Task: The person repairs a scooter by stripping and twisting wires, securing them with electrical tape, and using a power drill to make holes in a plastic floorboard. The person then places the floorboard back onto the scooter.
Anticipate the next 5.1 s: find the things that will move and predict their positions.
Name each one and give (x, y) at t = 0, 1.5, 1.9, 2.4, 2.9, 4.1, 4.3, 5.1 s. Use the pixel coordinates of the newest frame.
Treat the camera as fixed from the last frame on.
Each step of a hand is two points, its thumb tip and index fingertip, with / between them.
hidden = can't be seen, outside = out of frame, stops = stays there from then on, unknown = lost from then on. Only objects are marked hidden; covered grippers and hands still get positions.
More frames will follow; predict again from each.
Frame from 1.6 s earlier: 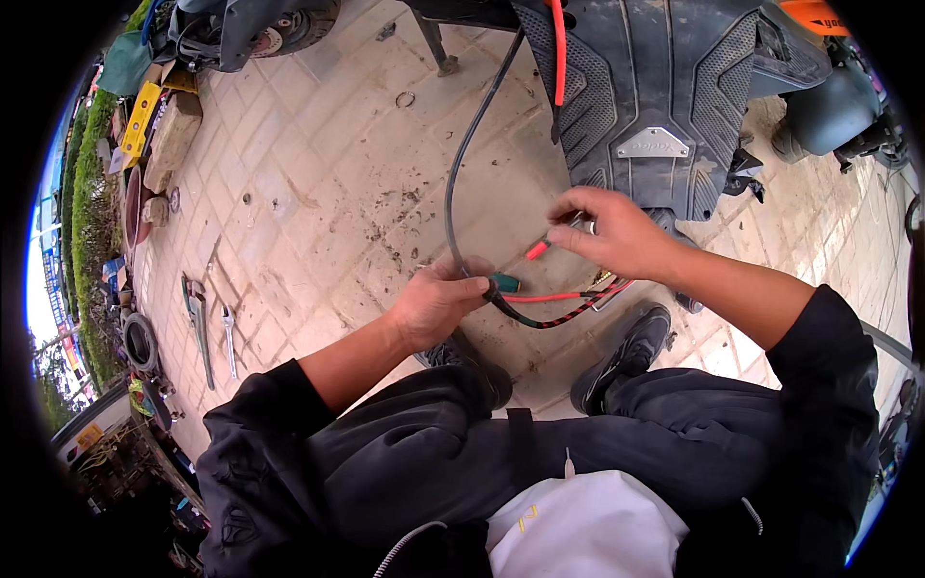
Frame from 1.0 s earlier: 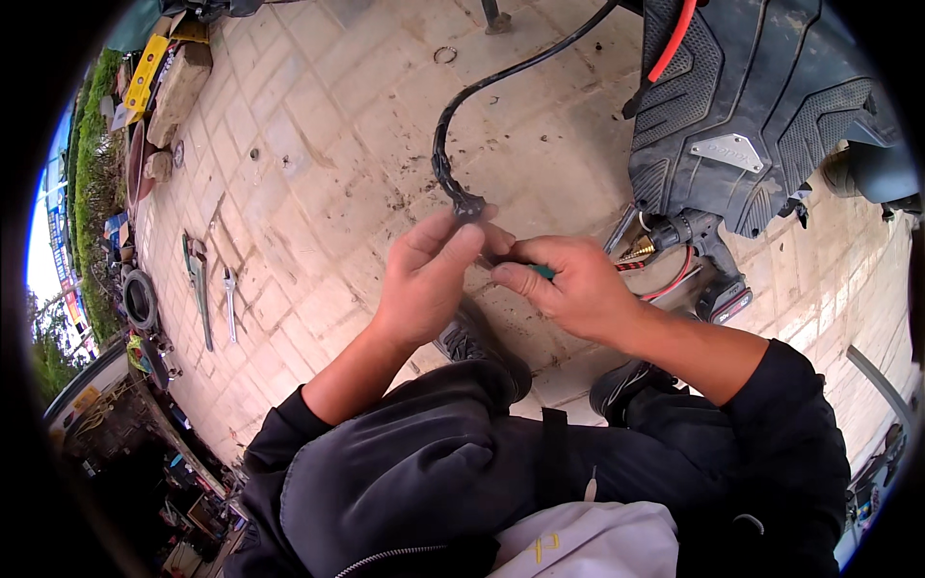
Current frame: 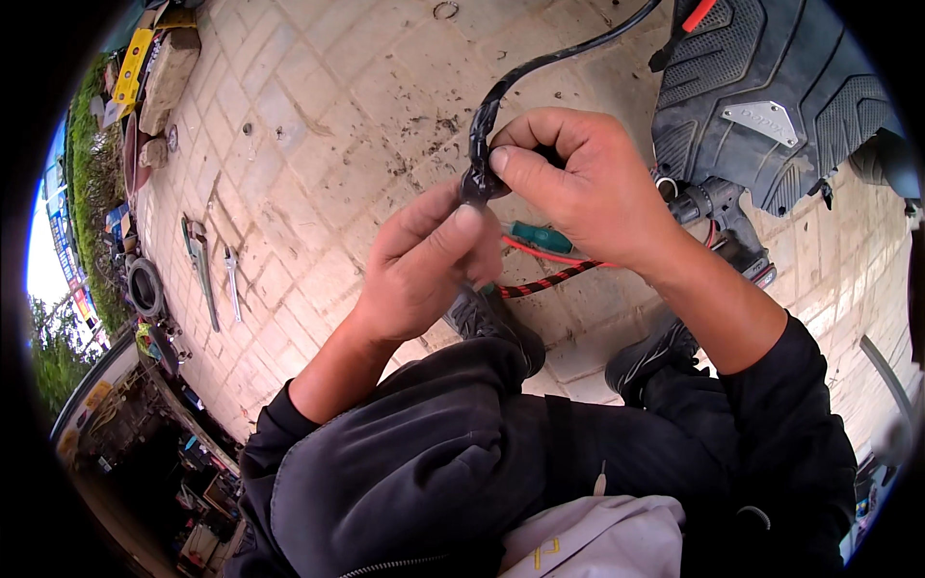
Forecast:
black power cable with bolted splice: (478, 188) (501, 176) (495, 180) (502, 175) (494, 189) (497, 185) (503, 187) (489, 201)
crumpled strip of black tape: (483, 184) (502, 168) (496, 174) (504, 168) (494, 185) (488, 186) (496, 186) (487, 197)
left hand: (464, 209)/(505, 195) (469, 208)/(466, 193) (457, 208)/(457, 199) (462, 210)/(465, 201) (456, 219)/(452, 215) (453, 190)/(455, 192) (433, 177)/(434, 157) (451, 204)/(445, 192)
right hand: (503, 159)/(498, 173) (496, 191)/(504, 185) (483, 200)/(505, 190) (503, 188)/(510, 183) (489, 215)/(505, 197) (485, 226)/(484, 199) (481, 225)/(503, 199) (492, 258)/(492, 221)

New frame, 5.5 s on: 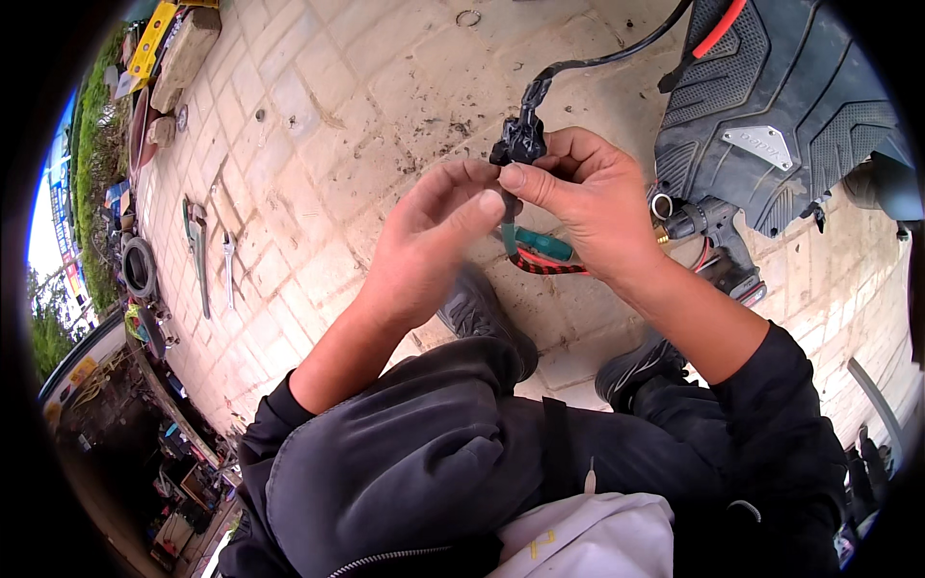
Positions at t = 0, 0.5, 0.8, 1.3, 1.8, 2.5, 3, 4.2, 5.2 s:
black power cable with bolted splice: (520, 147) (501, 150) (488, 140) (477, 143) (488, 129) (468, 126) (496, 132) (454, 126) outside
crumpled strip of black tape: (517, 143) (505, 143) (496, 136) (483, 147) (506, 131) (496, 126) (509, 138) (454, 130) (346, 192)
left hand: (486, 185)/(497, 175) (473, 177)/(511, 201) (458, 153)/(485, 191) (447, 153)/(467, 173) (473, 155)/(475, 126) (458, 159)/(450, 135) (479, 161)/(473, 133) (440, 128)/(435, 122) (340, 181)/(342, 187)
right hand: (508, 166)/(528, 168) (512, 143)/(492, 133) (508, 150)/(509, 156) (507, 166)/(502, 181) (533, 131)/(525, 141) (549, 109)/(552, 128) (528, 135)/(509, 121) (472, 142)/(456, 127) (677, 51)/(595, 66)

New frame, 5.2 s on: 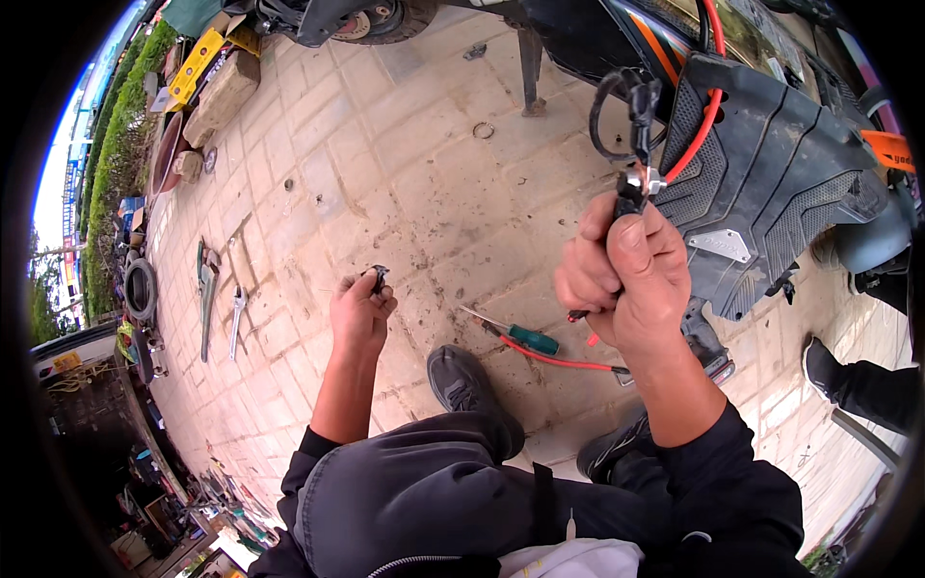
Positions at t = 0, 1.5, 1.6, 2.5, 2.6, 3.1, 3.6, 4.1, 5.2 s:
black power cable with bolted splice: (640, 181) (456, 257) (448, 255) (446, 297) (480, 287) (452, 329) (467, 317) (466, 311) (480, 283)
roll of black electrical tape: hidden (827, 122) (827, 122) (827, 122) (835, 128) (818, 122) (819, 120) (816, 118) (774, 283)
left hand: (374, 269)/(374, 274) (441, 259)/(458, 260) (431, 258)/(448, 262) (453, 312)/(456, 319) (477, 308)/(478, 315) (456, 346)/(457, 339) (469, 332)/(471, 335) (467, 326)/(467, 316) (469, 288)/(485, 290)
right hand: (632, 226)/(582, 234) (632, 323)/(630, 321) (665, 324)/(662, 322) (859, 205)/(856, 200) (848, 147)/(847, 127) (833, 127)/(826, 95) (822, 135)/(824, 119) (827, 139)/(815, 104) (781, 276)/(784, 265)

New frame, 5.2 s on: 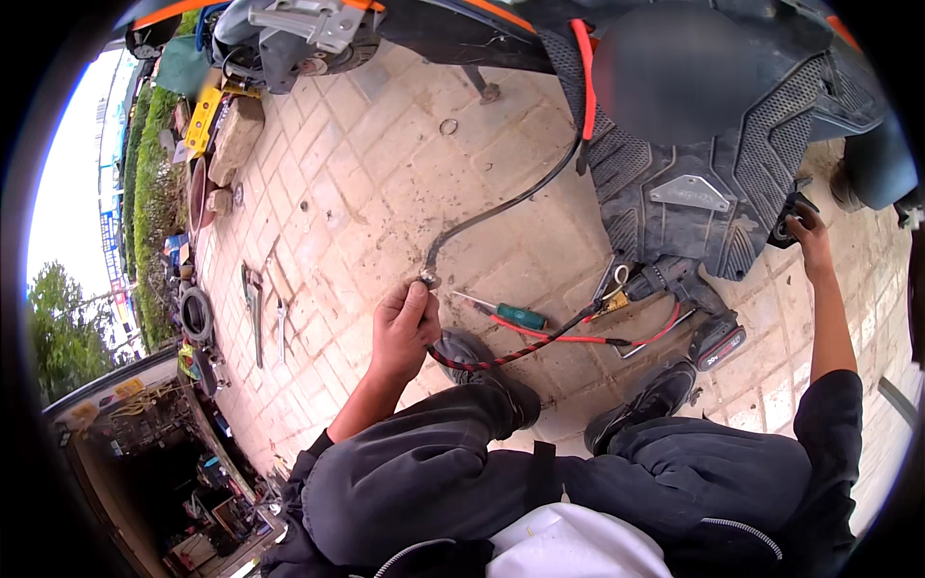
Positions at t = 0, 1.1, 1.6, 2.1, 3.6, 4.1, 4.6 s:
black power cable with bolted splice: (428, 279) (468, 331) (484, 324) (476, 314) (476, 287) (481, 284) (487, 285)
left hand: (417, 285)/(436, 284) (462, 353)/(449, 333) (475, 349)/(477, 315) (474, 329)/(473, 318) (478, 318)/(487, 321) (483, 314)/(489, 316) (473, 302)/(492, 311)
right hand: (792, 215)/(796, 202) (475, 300)/(487, 311) (488, 281)/(501, 300) (477, 273)/(488, 297) (490, 300)/(491, 292) (491, 298)/(496, 292) (509, 315)/(510, 297)

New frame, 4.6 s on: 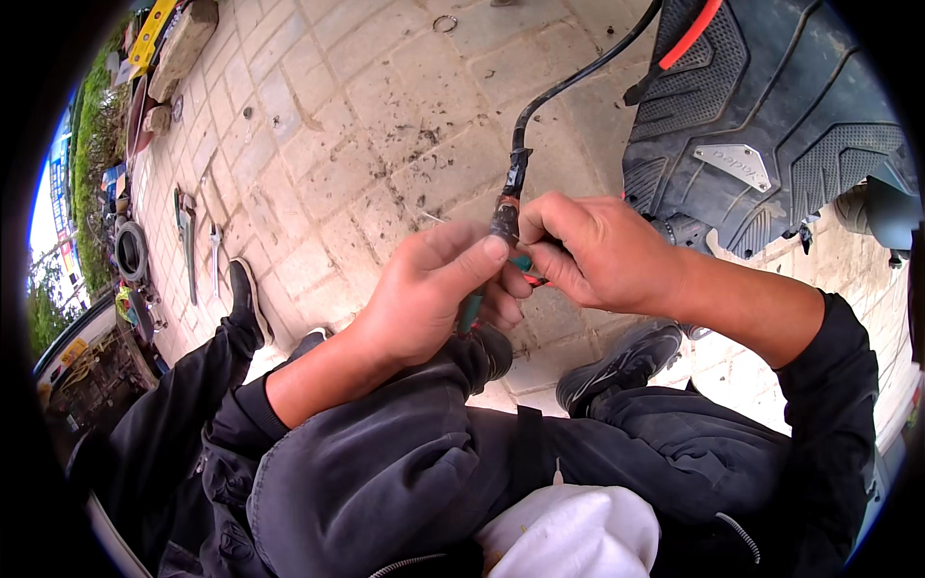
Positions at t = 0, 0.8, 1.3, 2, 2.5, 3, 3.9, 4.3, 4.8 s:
black power cable with bolted splice: (506, 211) (500, 199) (496, 199) (496, 183) (505, 196) (456, 151) (445, 204) (467, 214) (474, 214)
silver L-shaped hex wrench: (612, 310) (612, 310) (612, 310) (612, 310) (612, 310) (624, 305) (636, 300) (659, 290) (565, 267)
left hand: (488, 233)/(506, 246) (505, 244)/(502, 241) (508, 241)/(503, 243) (504, 223)/(501, 223) (506, 221)/(510, 238) (440, 177)/(476, 177) (430, 201)/(486, 208) (446, 192)/(491, 197) (453, 205)/(502, 208)
right hand: (531, 255)/(537, 231) (528, 219)/(526, 199) (524, 222)/(526, 197) (529, 209)/(524, 180) (536, 221)/(543, 202) (528, 287)/(536, 276) (644, 314)/(641, 308) (625, 313)/(623, 309) (562, 285)/(564, 266)

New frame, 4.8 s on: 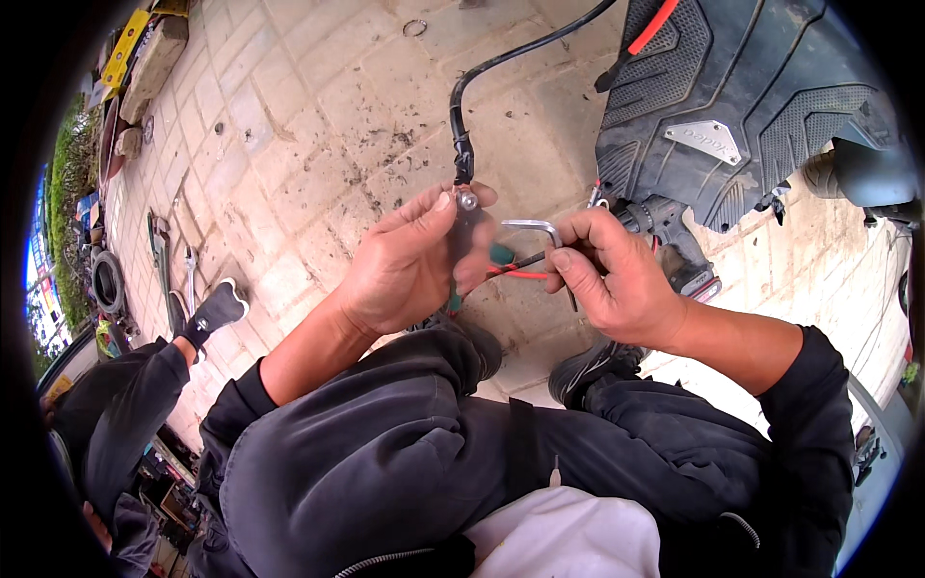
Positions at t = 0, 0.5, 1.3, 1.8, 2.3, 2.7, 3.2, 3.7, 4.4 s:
black power cable with bolted splice: (465, 201) (479, 201) (491, 266) (499, 262) (482, 255) (482, 252) (478, 250) (501, 239) (498, 247)
silver L-shaped hex wrench: (558, 249) (529, 247) (510, 314) (587, 243) (579, 238) (581, 234) (543, 342) (521, 297) (521, 297)
left hand: (444, 191)/(492, 194) (459, 199)/(501, 199) (496, 237)/(498, 305) (486, 239)/(507, 265) (471, 224)/(485, 249) (464, 220)/(483, 247) (461, 225)/(482, 243) (485, 227)/(503, 238) (491, 228)/(508, 239)
right hand: (555, 267)/(556, 248) (526, 265)/(529, 245) (506, 332)/(531, 363) (573, 296)/(574, 284) (552, 284)/(570, 270) (542, 289)/(565, 265) (518, 327)/(543, 306) (507, 235)/(522, 258) (496, 243)/(518, 254)

